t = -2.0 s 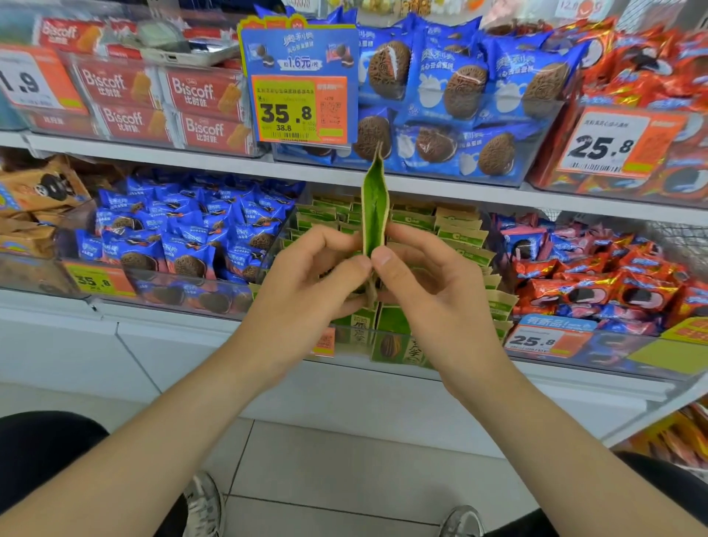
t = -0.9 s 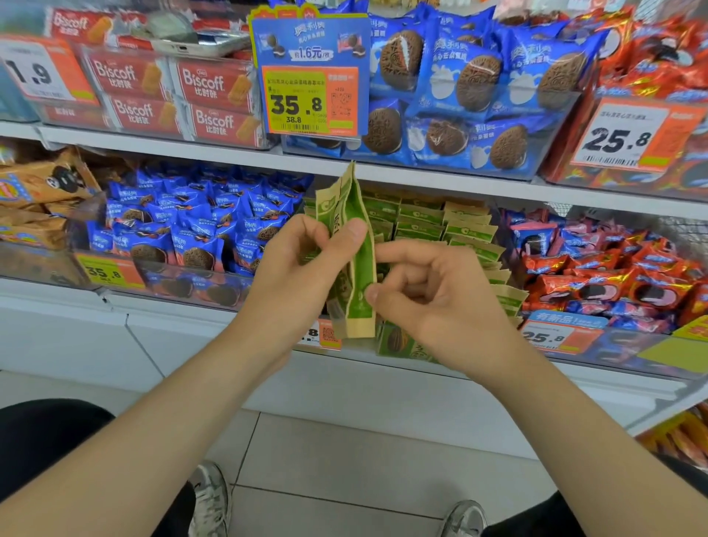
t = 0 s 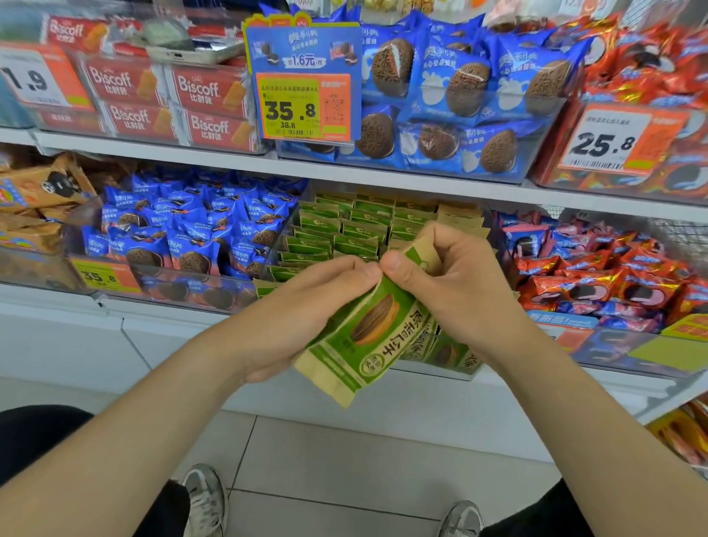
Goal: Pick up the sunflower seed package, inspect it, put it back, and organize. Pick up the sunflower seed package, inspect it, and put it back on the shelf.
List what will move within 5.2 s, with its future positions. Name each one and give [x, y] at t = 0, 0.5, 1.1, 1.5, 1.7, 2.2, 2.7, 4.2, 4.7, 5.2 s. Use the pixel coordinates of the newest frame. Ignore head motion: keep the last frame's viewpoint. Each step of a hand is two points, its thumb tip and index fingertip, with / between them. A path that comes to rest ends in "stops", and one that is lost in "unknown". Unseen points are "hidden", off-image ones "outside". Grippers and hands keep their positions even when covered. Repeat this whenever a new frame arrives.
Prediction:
green sunflower seed packet: [371, 321] [385, 302] [367, 287] [353, 286] [347, 291] [350, 291] [347, 290] hidden hidden hidden
green sunflower seed packet: hidden hidden hidden hidden hidden hidden hidden [397, 214] [356, 273] [372, 282]
left hand: [381, 276]/[390, 300] [379, 305]/[350, 324] [332, 321]/[348, 276] [341, 305]/[349, 259] [336, 308]/[344, 270] [338, 314]/[338, 290] [325, 291]/[329, 302] [311, 273]/[330, 286] [340, 226]/[336, 216] [372, 235]/[366, 254]
right hand: [386, 258]/[409, 272] [383, 300]/[380, 277] [358, 274]/[361, 262] [351, 309]/[354, 249] [354, 307]/[352, 260] [349, 288]/[355, 264] [364, 277]/[359, 258] [457, 170]/[452, 172] [398, 212]/[371, 226] [387, 234]/[380, 246]

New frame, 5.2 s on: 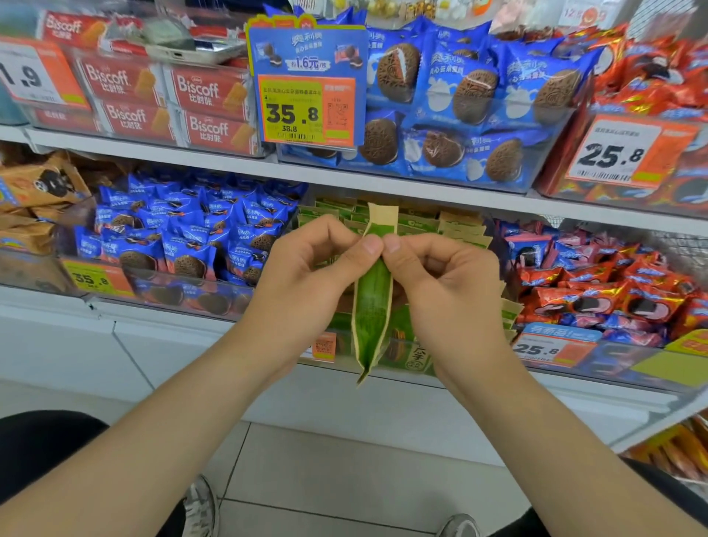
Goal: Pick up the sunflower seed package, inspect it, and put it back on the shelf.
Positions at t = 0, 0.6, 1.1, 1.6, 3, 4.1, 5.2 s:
green sunflower seed packet: [374, 293] [374, 226] [390, 224] [395, 231] [373, 226] [382, 323] [416, 215]
left hand: [375, 245]/[368, 264] [362, 235]/[354, 258] [371, 269]/[373, 269] [372, 246]/[369, 262] [377, 282]/[357, 262] [371, 274]/[366, 291] [351, 315]/[349, 295]
right hand: [391, 243]/[382, 256] [366, 257]/[398, 251] [401, 232]/[413, 266] [393, 239]/[389, 226] [396, 252]/[386, 250] [373, 253]/[394, 267] [429, 229]/[437, 201]

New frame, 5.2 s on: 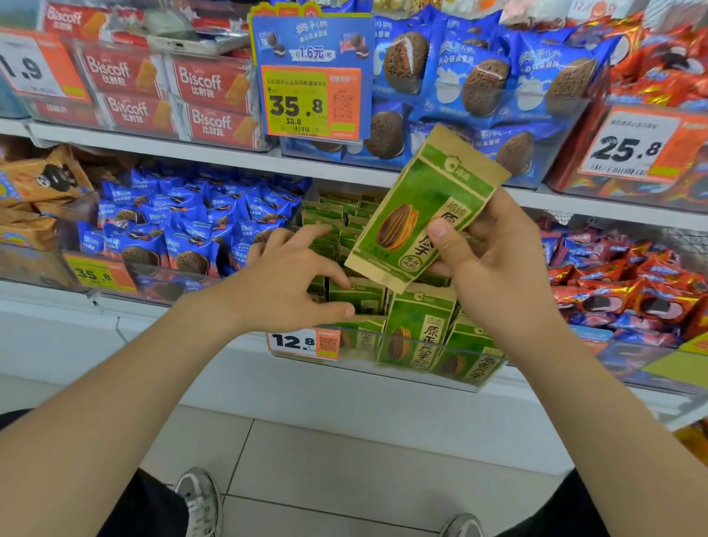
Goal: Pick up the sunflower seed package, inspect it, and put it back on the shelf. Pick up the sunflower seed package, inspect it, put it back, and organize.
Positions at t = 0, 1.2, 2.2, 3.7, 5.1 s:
green sunflower seed packet: [424, 210] [346, 278] hidden hidden hidden
left hand: [356, 312]/[354, 292] [348, 301]/[343, 266] [330, 301]/[348, 303] [363, 294]/[345, 317] [385, 211]/[366, 237]
right hand: [436, 225]/[445, 195] [352, 286]/[348, 271] [363, 281]/[370, 273] [371, 222]/[382, 225] [390, 214]/[381, 236]

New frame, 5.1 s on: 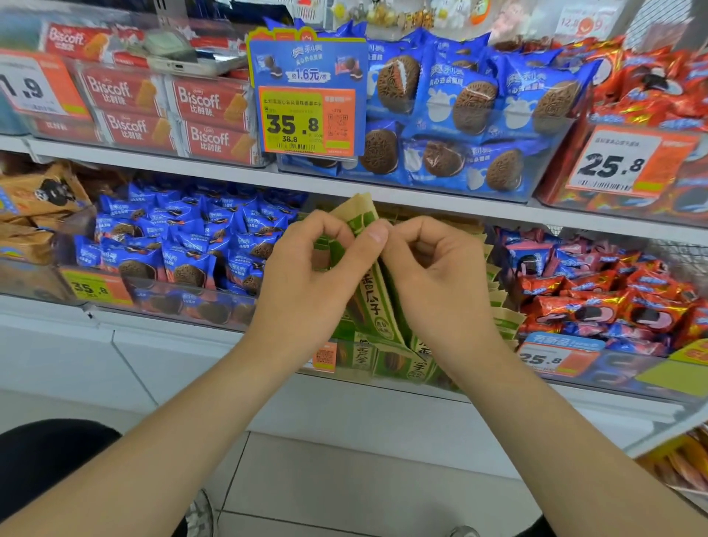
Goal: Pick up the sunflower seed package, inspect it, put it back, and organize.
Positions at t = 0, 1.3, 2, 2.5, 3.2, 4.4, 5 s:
green sunflower seed packet: [368, 277] [362, 230] [374, 250] [378, 238] [399, 264] [369, 372] [404, 324]
left hand: [380, 227]/[361, 252] [364, 267]/[374, 281] [364, 281]/[350, 272] [390, 280]/[375, 273] [392, 321]/[388, 268] [375, 308]/[371, 332] [383, 335]/[399, 319]
right hand: [384, 229]/[376, 250] [389, 237]/[388, 281] [404, 273]/[400, 259] [409, 288]/[418, 269] [419, 307]/[410, 293] [383, 314]/[383, 290] [426, 295]/[427, 279]

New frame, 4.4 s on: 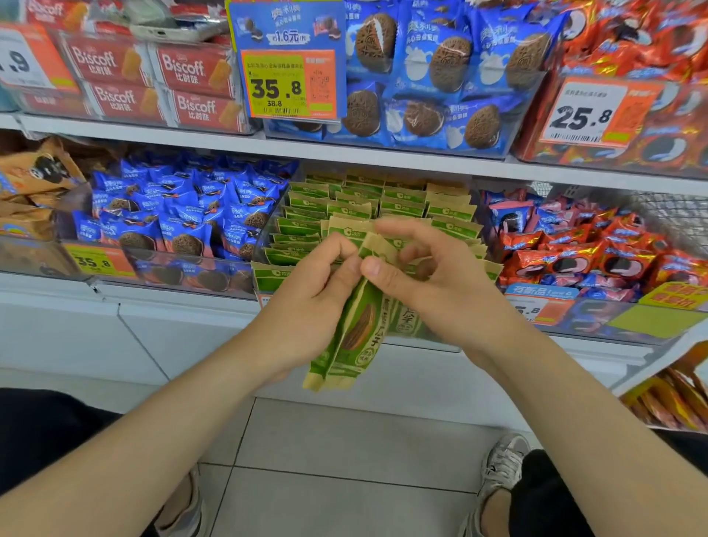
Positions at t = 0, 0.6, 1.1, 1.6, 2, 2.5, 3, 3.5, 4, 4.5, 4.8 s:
green sunflower seed packet: [356, 316] [387, 272] [386, 163] [341, 225] [341, 242] hidden hidden hidden hidden hidden hidden
green sunflower seed packet: hidden hidden hidden hidden hidden [346, 232] [343, 233] [355, 231] [355, 237] [386, 174] [360, 250]
left hand: [360, 259]/[358, 281] [368, 282]/[383, 269] [353, 202]/[347, 200] [342, 272]/[324, 272] [334, 257]/[311, 269] [333, 265]/[321, 261] [338, 265]/[330, 265] [343, 269]/[350, 243] [352, 289]/[358, 261] [302, 217]/[315, 222] [336, 215]/[335, 207]
right hand: [367, 261]/[367, 243] [406, 244]/[407, 231] [400, 171]/[411, 154] [356, 228]/[343, 187] [354, 230]/[326, 233] [357, 226]/[350, 221] [351, 233]/[347, 223] [357, 224]/[375, 231] [353, 214]/[370, 218] [430, 133]/[434, 145] [380, 176]/[374, 194]

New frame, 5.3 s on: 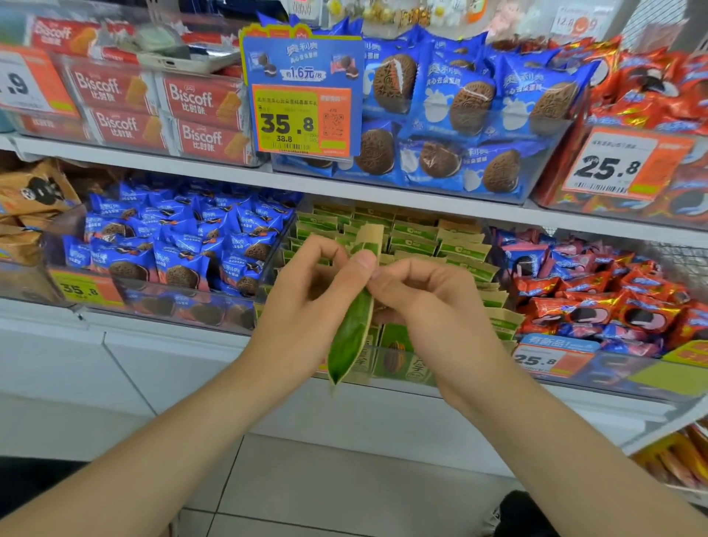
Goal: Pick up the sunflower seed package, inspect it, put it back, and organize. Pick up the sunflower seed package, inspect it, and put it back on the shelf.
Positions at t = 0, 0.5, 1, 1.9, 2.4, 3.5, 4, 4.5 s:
green sunflower seed packet: [354, 310] [392, 304] [355, 242] [383, 255] [379, 256] [375, 255] [358, 315] [357, 346]
left hand: [370, 255]/[358, 278] [390, 285]/[373, 304] [347, 257]/[345, 277] [357, 284]/[356, 302] [350, 288]/[358, 286] [356, 300]/[358, 305] [357, 263]/[348, 288] [366, 290]/[363, 315]
right hand: [372, 274]/[362, 291] [407, 251]/[399, 278] [361, 276]/[365, 265] [407, 252]/[399, 263] [413, 250]/[381, 259] [391, 291]/[381, 287] [371, 285]/[373, 314] [383, 270]/[377, 260]

